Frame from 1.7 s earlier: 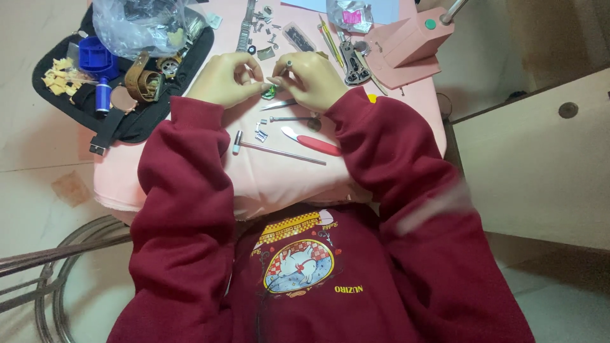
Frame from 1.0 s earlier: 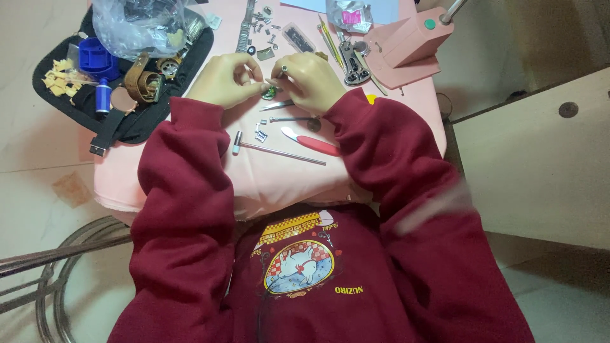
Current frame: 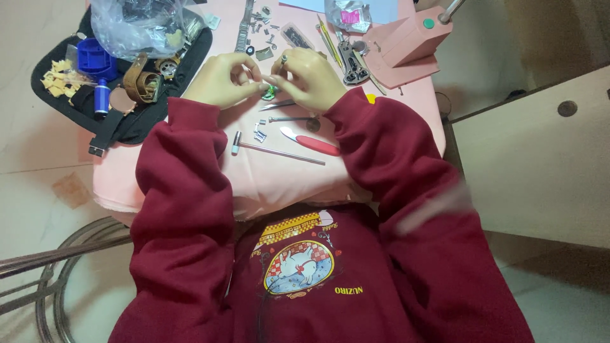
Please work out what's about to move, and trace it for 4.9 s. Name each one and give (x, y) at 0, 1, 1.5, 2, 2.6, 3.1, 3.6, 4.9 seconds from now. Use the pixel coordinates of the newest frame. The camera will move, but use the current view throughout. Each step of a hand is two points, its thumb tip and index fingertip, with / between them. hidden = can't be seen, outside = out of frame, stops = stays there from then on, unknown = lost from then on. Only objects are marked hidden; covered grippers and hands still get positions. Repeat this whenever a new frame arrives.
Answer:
small precision screwdriver: (281, 64) (272, 78) (266, 82) (269, 76) (272, 78) (271, 79) stops
right hand: (266, 78)/(276, 78) (263, 90)/(272, 89) (262, 92)/(277, 89) (265, 88)/(263, 71) (265, 82)/(256, 59) (261, 86)/(254, 61) (259, 87)/(253, 62) (262, 83)/(259, 61)

